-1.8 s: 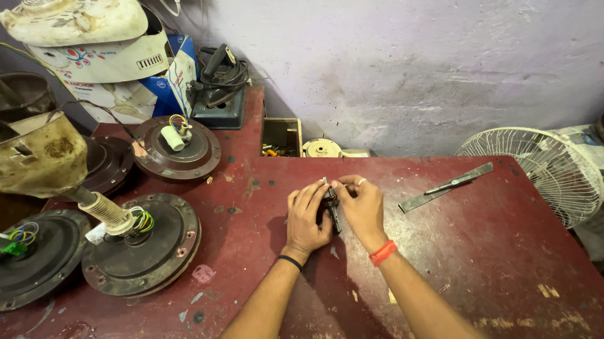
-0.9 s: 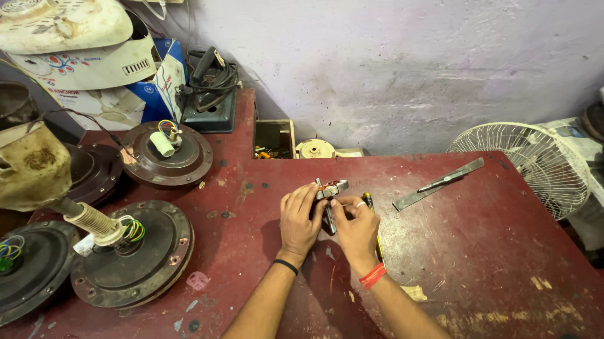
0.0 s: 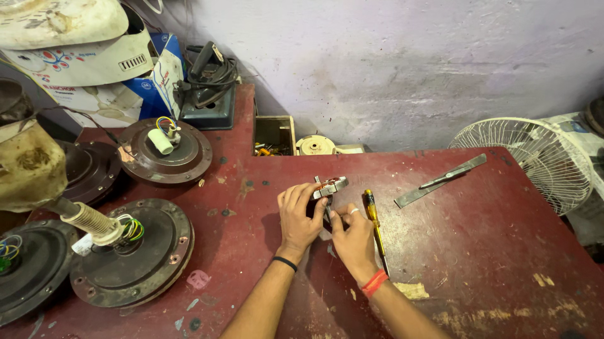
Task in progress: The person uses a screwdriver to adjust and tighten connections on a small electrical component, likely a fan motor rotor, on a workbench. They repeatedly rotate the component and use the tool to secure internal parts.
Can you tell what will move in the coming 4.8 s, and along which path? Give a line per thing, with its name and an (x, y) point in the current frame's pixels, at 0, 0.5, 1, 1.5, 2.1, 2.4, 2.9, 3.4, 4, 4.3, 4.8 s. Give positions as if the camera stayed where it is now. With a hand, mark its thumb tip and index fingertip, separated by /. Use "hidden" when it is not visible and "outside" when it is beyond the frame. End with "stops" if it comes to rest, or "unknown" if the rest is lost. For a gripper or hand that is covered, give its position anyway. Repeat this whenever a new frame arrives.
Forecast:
yellow-handled screwdriver: (375, 221) (375, 221) (375, 221) (375, 221) (375, 221) (375, 221) (375, 221) (375, 221) (375, 221) (375, 221) (392, 228)
left hand: (327, 198)/(318, 184) (324, 198)/(320, 185) (323, 199)/(319, 186) (319, 197)/(317, 183) (319, 200)/(318, 186) (321, 200)/(319, 187) (320, 200)/(317, 188) (317, 200)/(316, 186) (321, 199)/(317, 187) (315, 206)/(311, 184) (320, 198)/(311, 181)
right hand: (334, 211)/(337, 214) (341, 264)/(342, 267) (359, 337)/(356, 332) (332, 201)/(328, 206) (327, 202)/(325, 207) (337, 262)/(339, 272) outside/(370, 333) (323, 201)/(320, 204) (359, 335)/(355, 334) (362, 280)/(363, 275) (379, 257)/(382, 258)

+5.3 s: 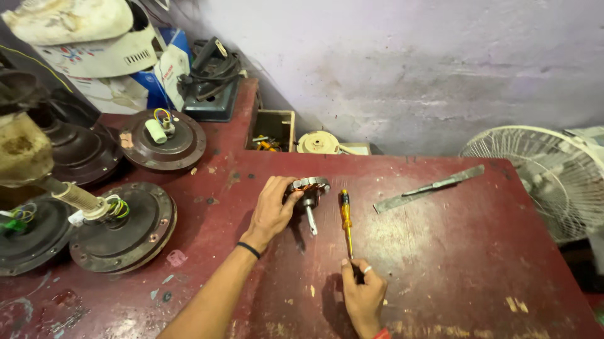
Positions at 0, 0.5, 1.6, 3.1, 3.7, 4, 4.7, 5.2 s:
round fan motor stator with copper windings and shaft: (307, 188) (295, 226) (293, 227) stops
yellow-handled screwdriver: (346, 223) (354, 220) (348, 173) (343, 180) (343, 184) (342, 183) (331, 199) (325, 210)
left hand: (300, 193)/(294, 181) (276, 203)/(282, 207) (285, 195)/(297, 201) (293, 204)/(297, 204) stops
right hand: (347, 260)/(349, 264) (353, 257)/(363, 248) (321, 187)/(317, 191) (312, 192)/(313, 191) (310, 193)/(312, 194) (309, 195)/(312, 194) (304, 198)/(305, 199) (302, 202)/(304, 202)

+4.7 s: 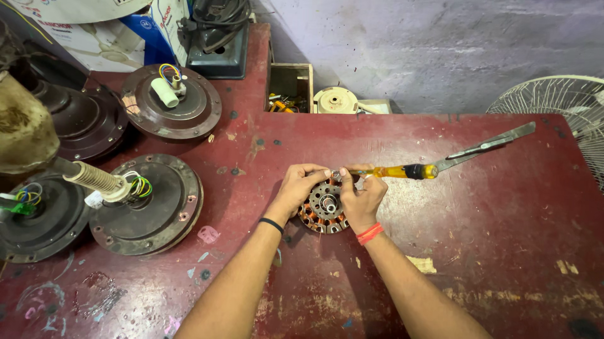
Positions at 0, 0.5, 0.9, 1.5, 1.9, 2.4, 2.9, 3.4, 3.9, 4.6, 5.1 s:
yellow-handled screwdriver: (381, 171) (375, 184) (373, 201) (386, 168) (383, 178) (387, 182) (386, 179) (392, 185) (408, 167) (384, 152) (374, 176)
left hand: (327, 173)/(330, 175) (326, 173)/(331, 174) (326, 174)/(331, 175) (325, 173)/(330, 174) (325, 174)/(329, 174) (326, 173)/(331, 175) (326, 173)/(331, 175) (314, 171)/(325, 165) (323, 189)/(326, 165) (326, 186)/(326, 167) (326, 184)/(325, 167)
right hand: (344, 169)/(345, 170) (340, 174)/(343, 174) (341, 175)/(342, 174) (355, 149)/(346, 172) (348, 152)/(351, 177) (355, 153)/(352, 177) (353, 153)/(350, 176) (360, 159)/(354, 178) (358, 153)/(361, 154) (339, 166)/(342, 165) (334, 175)/(334, 171)

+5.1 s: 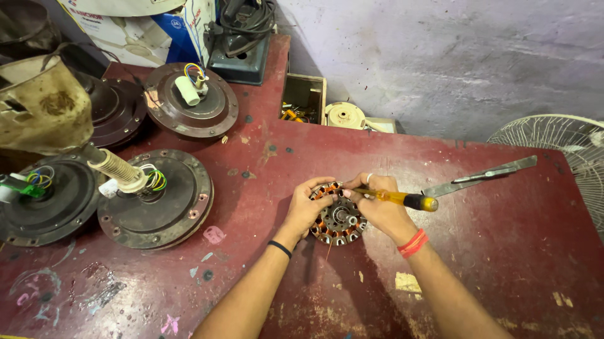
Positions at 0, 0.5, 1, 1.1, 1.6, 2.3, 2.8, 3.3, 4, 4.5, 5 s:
yellow-handled screwdriver: (385, 195) (392, 212) (396, 180) (382, 170) (341, 151) (365, 178) (373, 180) (374, 189) (371, 195) (369, 193) (394, 203)
left hand: (336, 198)/(336, 181) (340, 187)/(343, 191) (332, 189)/(337, 189) (332, 192)/(337, 190) (336, 203)/(332, 190) (340, 200)/(333, 189) (338, 198)/(331, 190) (337, 199)/(332, 192) (336, 199)/(330, 191) (336, 198)/(330, 192) (334, 205)/(336, 196)
right hand: (346, 190)/(346, 187) (350, 196)/(348, 190) (350, 180)/(350, 176) (343, 179)/(346, 177) (333, 174)/(338, 177) (345, 182)/(348, 183) (345, 181)/(349, 184) (344, 183)/(346, 185) (341, 185)/(342, 187) (340, 187)/(344, 190) (355, 185)/(354, 185)

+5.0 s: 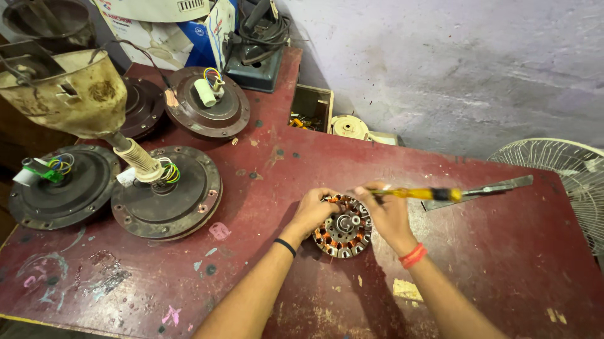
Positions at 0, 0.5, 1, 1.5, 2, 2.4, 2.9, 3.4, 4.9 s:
round fan motor stator with copper windings and shaft: (343, 226) (341, 233) (351, 198) (353, 215) (359, 225) (361, 225) (355, 227) (357, 224) (360, 231)
yellow-handled screwdriver: (401, 192) (430, 216) (437, 235) (456, 245) stops
left hand: (338, 208)/(341, 200) (344, 208)/(343, 209) (350, 193)/(349, 181) (350, 219)/(355, 204) (353, 241)/(361, 218) (351, 264)/(355, 260) (341, 250)/(359, 222) (346, 239)/(362, 215) (356, 238)/(362, 222)
right hand: (360, 190)/(358, 189) (404, 232)/(415, 253) (398, 246)/(406, 257) (363, 228)/(362, 224) (355, 260)/(354, 261) (365, 271)/(361, 271) (369, 215)/(371, 216) (368, 232)/(369, 233) (359, 248)/(357, 252)

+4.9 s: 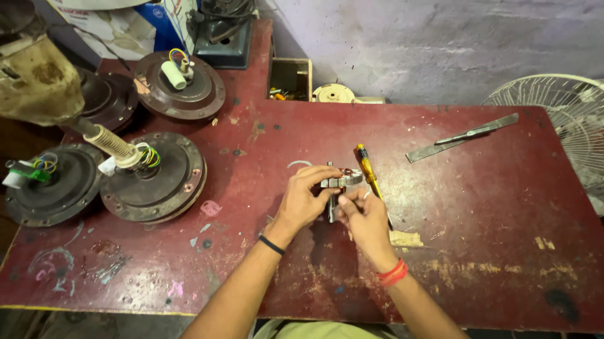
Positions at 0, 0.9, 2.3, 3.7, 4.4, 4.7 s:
round fan motor stator with copper windings and shaft: (337, 182) (328, 164) (323, 164) (330, 161) stops
left hand: (334, 190)/(337, 173) (327, 173)/(327, 157) (316, 182)/(324, 156) (322, 170)/(337, 153) (328, 171)/(331, 153) (330, 169)/(333, 152)
right hand: (340, 199)/(339, 204) (337, 297)/(335, 286) (334, 156)/(337, 153) (341, 175)/(341, 169) (339, 182)/(338, 180) (337, 214)/(334, 210)

